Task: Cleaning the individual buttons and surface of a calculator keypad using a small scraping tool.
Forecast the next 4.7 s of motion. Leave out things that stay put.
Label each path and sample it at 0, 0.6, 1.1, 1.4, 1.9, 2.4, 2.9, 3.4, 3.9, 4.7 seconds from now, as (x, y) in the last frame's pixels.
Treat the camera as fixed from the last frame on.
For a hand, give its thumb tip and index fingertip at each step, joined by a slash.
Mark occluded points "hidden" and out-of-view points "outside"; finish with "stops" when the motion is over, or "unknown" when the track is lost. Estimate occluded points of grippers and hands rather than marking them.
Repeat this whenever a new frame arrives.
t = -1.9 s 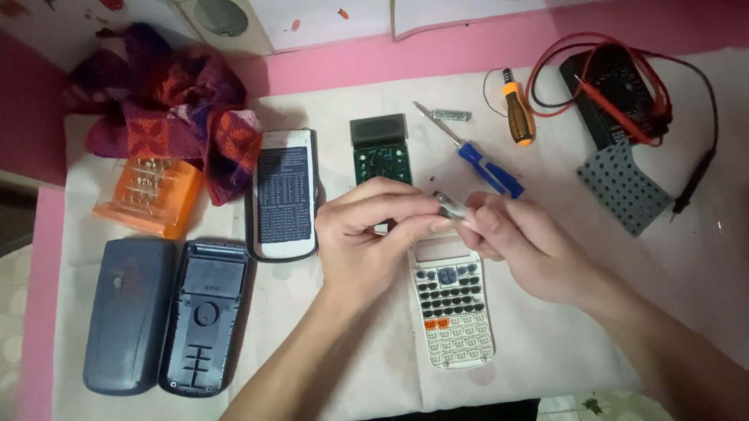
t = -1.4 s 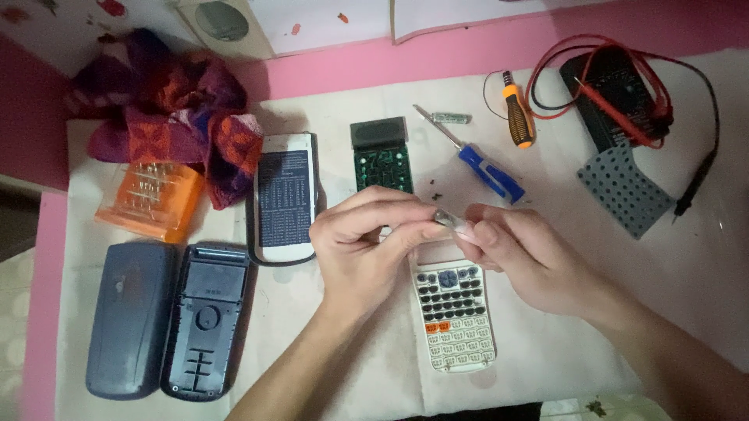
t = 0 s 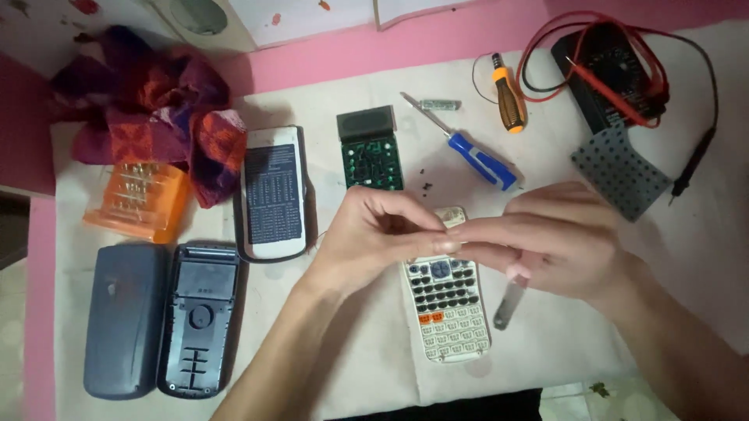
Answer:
pink-handled scraper knife: (515, 284) (530, 312) (532, 287) (524, 300) (514, 323) (516, 328) (526, 333) (504, 336) (494, 347) (623, 292)
small black calculator button: (449, 237) (458, 265) (461, 249) (473, 280) stops
small black calculator button: (472, 292) (472, 292) (472, 292) (472, 292) (472, 292) (472, 292) (472, 292) (472, 292) (473, 293) (523, 302)
left hand: (451, 249)/(449, 233) (456, 281)/(459, 264) (455, 262)/(459, 253) (441, 210)/(451, 190) (445, 202)/(431, 161) (436, 196)/(435, 172) (436, 195)/(434, 167) (436, 195)/(436, 169) (435, 195)/(440, 167) (454, 216)/(460, 188)
right hand: (454, 243)/(454, 228) (511, 304)/(460, 258) (471, 242)/(463, 249) (480, 267)/(483, 272) (493, 315)/(486, 296) (486, 294)/(488, 299) (497, 294)/(490, 305) (486, 316)/(488, 302) (482, 296)/(483, 298) (526, 300)/(514, 296)

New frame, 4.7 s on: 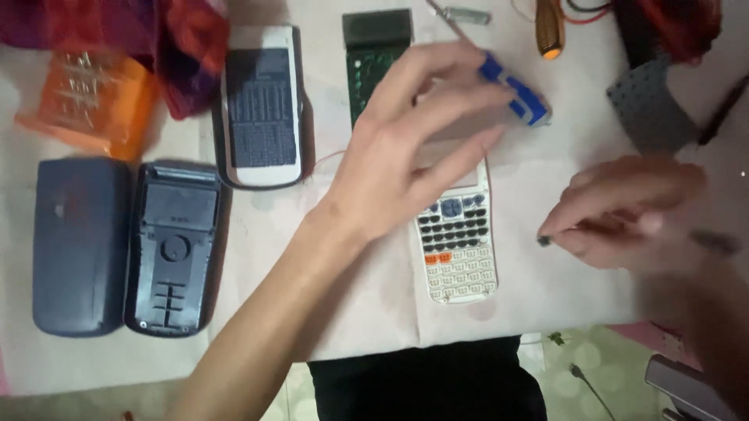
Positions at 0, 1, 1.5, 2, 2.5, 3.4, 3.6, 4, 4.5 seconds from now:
pink-handled scraper knife: (667, 227) (561, 80) (547, 90) (485, 136) (478, 146) (490, 168) (482, 163) (614, 217) (575, 222)
small black calculator button: (544, 240) (481, 133) (476, 139) (460, 121) (462, 127) (481, 150) (459, 142) (499, 169) (493, 166)
left hand: (495, 129)/(510, 93) (493, 146)/(486, 103) (489, 148)/(487, 115) (468, 134)/(468, 118) (469, 131)/(465, 120) (486, 161)/(478, 131) (464, 146)/(458, 123) (497, 184)/(498, 162) (495, 180)/(499, 174)
right hand: (549, 237)/(539, 231) (497, 132)/(478, 112) (490, 140)/(475, 129) (496, 130)/(506, 175) (497, 140)/(504, 196) (506, 164)/(498, 207) (498, 161)/(495, 208) (508, 212)/(516, 152) (532, 168)/(502, 152)

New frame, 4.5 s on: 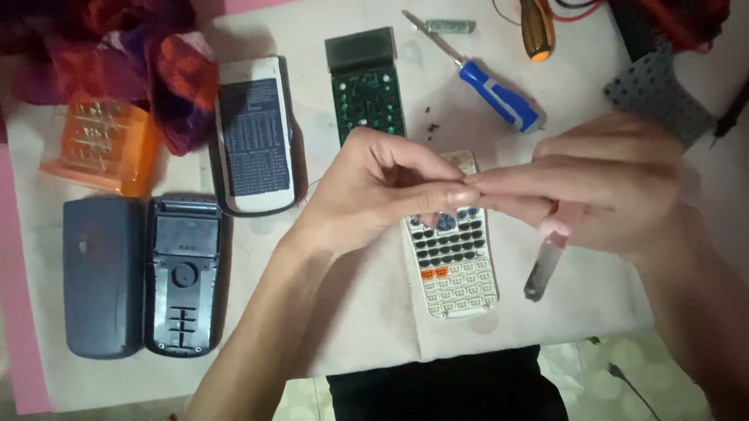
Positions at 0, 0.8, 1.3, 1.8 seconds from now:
pink-handled scraper knife: (552, 240) (522, 287) (520, 299) (519, 312)
small black calculator button: (467, 184) (477, 248) (474, 243) (472, 244)
left hand: (464, 201)/(470, 193) (439, 133)/(425, 175) (429, 126)/(426, 163) (431, 125)/(422, 166)
right hand: (507, 184)/(473, 171) (504, 285)/(486, 259) (493, 282)/(480, 256) (494, 299)/(478, 257)

